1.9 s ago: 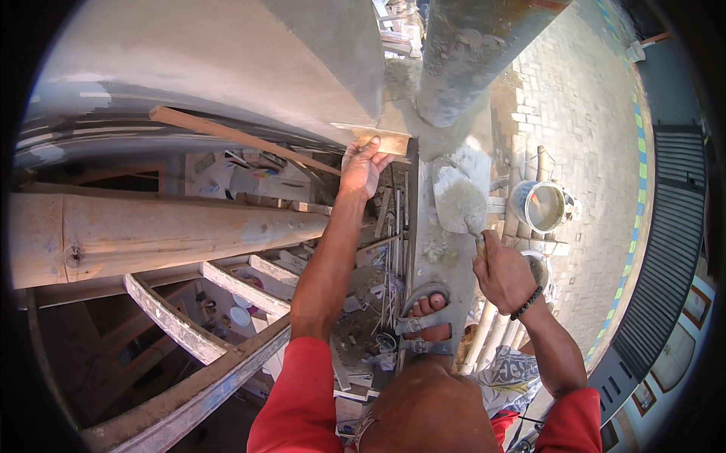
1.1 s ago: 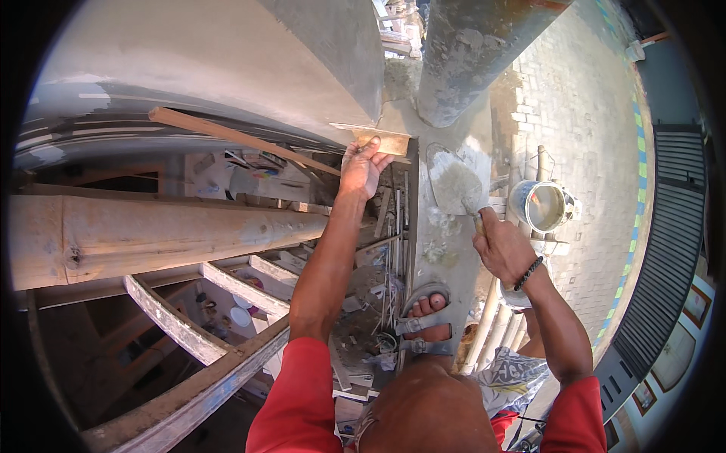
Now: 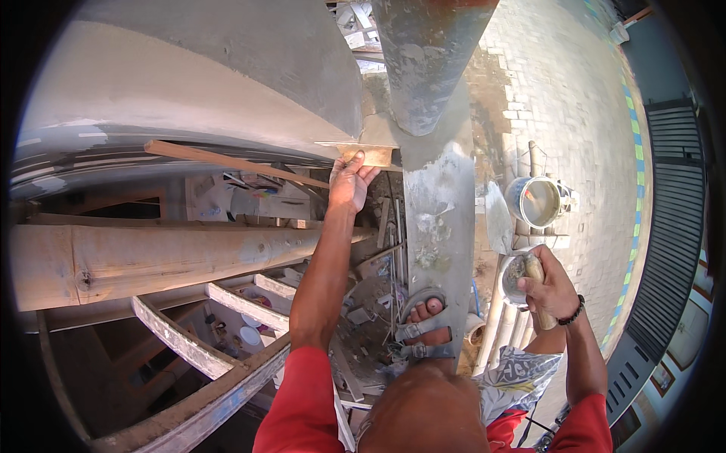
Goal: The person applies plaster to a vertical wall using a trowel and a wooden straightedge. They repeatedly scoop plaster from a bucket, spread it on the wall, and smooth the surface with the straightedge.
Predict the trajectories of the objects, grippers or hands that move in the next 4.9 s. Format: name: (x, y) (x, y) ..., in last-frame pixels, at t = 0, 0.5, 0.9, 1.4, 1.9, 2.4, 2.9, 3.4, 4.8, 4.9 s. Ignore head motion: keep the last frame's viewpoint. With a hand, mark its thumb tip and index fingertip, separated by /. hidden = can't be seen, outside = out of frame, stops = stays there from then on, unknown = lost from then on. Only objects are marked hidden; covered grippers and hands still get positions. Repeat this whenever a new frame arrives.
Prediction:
metal trowel with wooden handle: (500, 226) (554, 260) (524, 291) (515, 295) (514, 286) (512, 282) (514, 279) (507, 283) (396, 186) (390, 179)
small wooden float: (361, 153) (356, 151) (341, 151) (324, 151) (326, 150) (323, 153) (325, 152) (324, 153) (364, 150) (362, 149)
left hand: (360, 152)/(356, 152) (351, 152)/(350, 148) (338, 149)/(340, 145) (319, 149)/(325, 145) (320, 149)/(329, 147) (316, 151)/(327, 148) (316, 151)/(327, 150) (315, 152)/(326, 150) (364, 151)/(361, 150) (365, 151)/(361, 150)
right hand: (523, 276)/(521, 260) (563, 296)/(559, 292) (537, 318)/(541, 313) (527, 310)/(527, 310) (527, 294)/(525, 297) (525, 287)/(522, 289) (525, 285)/(522, 288) (523, 292)/(522, 291) (423, 242)/(430, 215) (414, 235)/(423, 206)

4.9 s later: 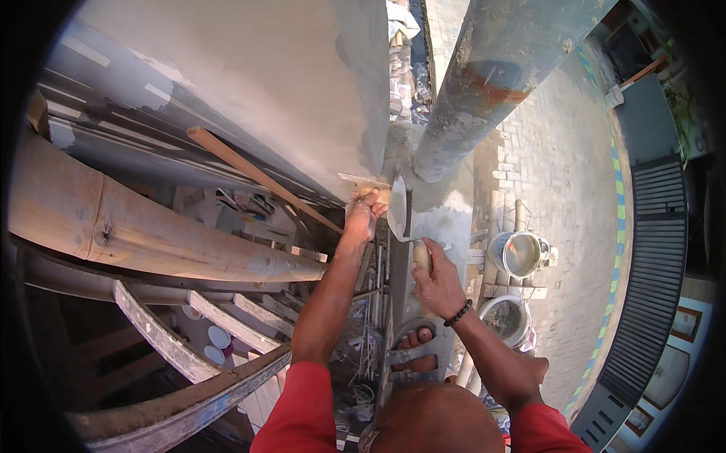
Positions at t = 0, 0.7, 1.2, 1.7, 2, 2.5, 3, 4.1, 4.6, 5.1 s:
metal trowel with wooden handle: (398, 216) (396, 194) (396, 201) (395, 213) (397, 221) (398, 204) (396, 203) (399, 195) (395, 213) (408, 218)
right hand: (414, 267)/(423, 244) (395, 245)/(412, 214) (400, 250)/(415, 220) (400, 262)/(413, 232) (404, 276)/(417, 244) (392, 261)/(411, 229) (383, 252)/(404, 223) (400, 247)/(414, 215) (402, 267)/(412, 235) (417, 278)/(426, 242)

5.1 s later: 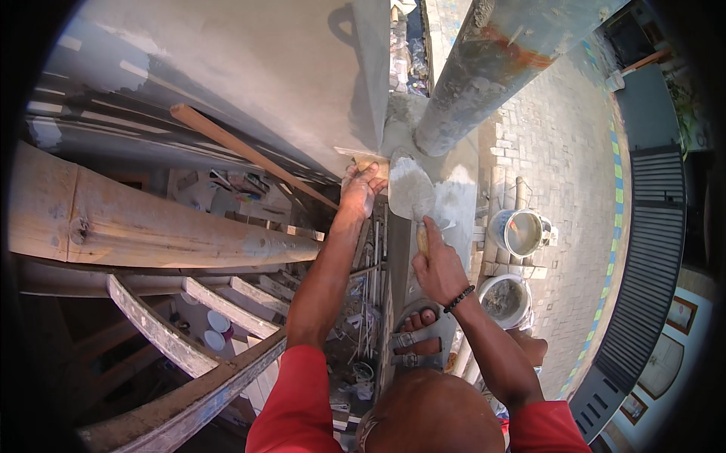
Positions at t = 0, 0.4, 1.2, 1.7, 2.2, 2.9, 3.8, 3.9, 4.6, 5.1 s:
metal trowel with wooden handle: (412, 195) (408, 180) (408, 204) (392, 174) (394, 181) (445, 220) (408, 189) (409, 192) (408, 174) (407, 210)
right hand: (422, 258)/(431, 220) (405, 239)/(421, 204) (411, 267)/(428, 230) (375, 227)/(399, 198) (373, 229)/(397, 202) (429, 274)/(448, 249) (423, 240)/(428, 207) (426, 244)/(430, 209) (425, 230)/(430, 198) (429, 265)/(431, 228)

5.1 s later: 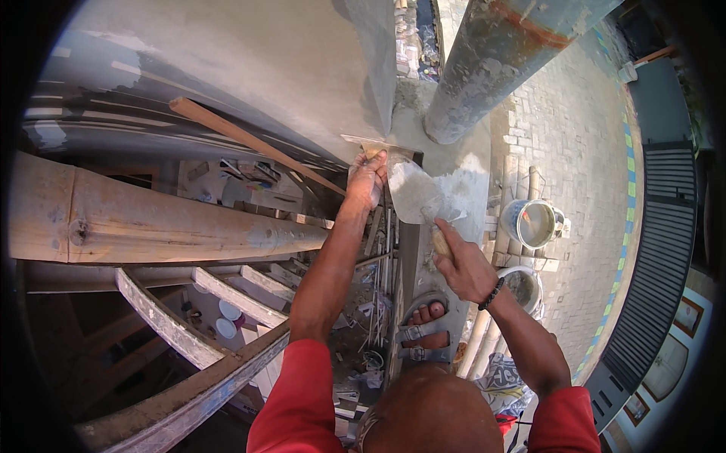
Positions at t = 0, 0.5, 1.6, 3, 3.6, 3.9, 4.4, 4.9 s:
metal trowel with wooden handle: (417, 199) (413, 165) (443, 196) (469, 191) (466, 186) (456, 197) (457, 194) (466, 188)
right hand: (439, 257)/(442, 218) (409, 223)/(428, 190) (448, 259)/(462, 223) (494, 238)/(500, 215) (496, 229)/(498, 205) (495, 239)/(496, 216) (497, 239)/(498, 215) (500, 236)/(501, 213)

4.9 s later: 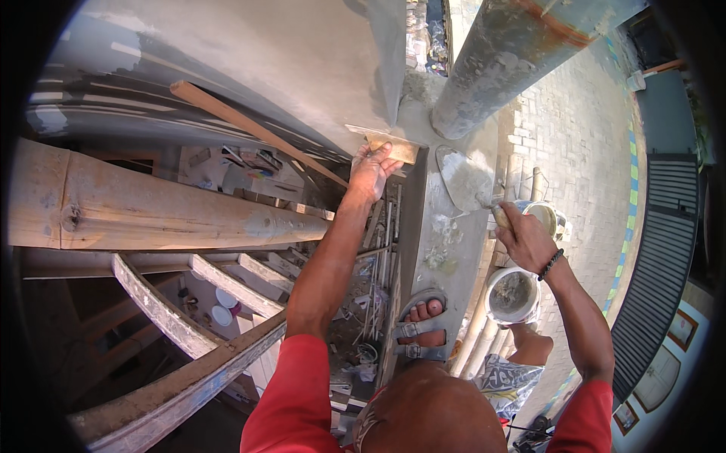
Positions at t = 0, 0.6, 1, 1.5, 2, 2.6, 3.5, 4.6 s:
metal trowel with wooden handle: (468, 186) (460, 181) (448, 211) (460, 211) (477, 184) (463, 207) (544, 247) (539, 253)
right hand: (501, 236)/(503, 212) (483, 230)/(489, 206) (485, 254)/(488, 229) (497, 255)/(500, 230) (502, 231)/(507, 210) (498, 250)/(501, 229) (564, 286)/(546, 282) (546, 289)/(551, 276)

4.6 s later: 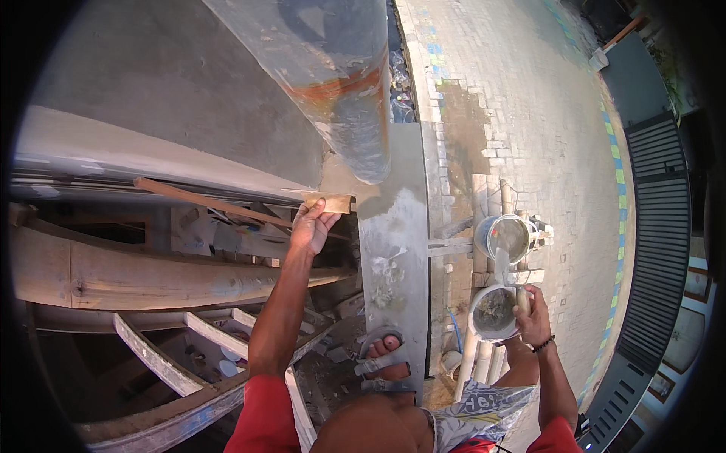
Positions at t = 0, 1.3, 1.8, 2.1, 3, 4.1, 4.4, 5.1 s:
metal trowel with wooden handle: (503, 270) (418, 235) (402, 237) (399, 240) (420, 232) (401, 229) (399, 245) (397, 221)
right hand: (516, 304)/(520, 290) (462, 276)/(457, 245) (454, 273)/(445, 243) (450, 273)/(440, 244) (463, 273)/(458, 244) (452, 268)/(441, 237) (452, 274)/(439, 244) (448, 259)/(435, 229)

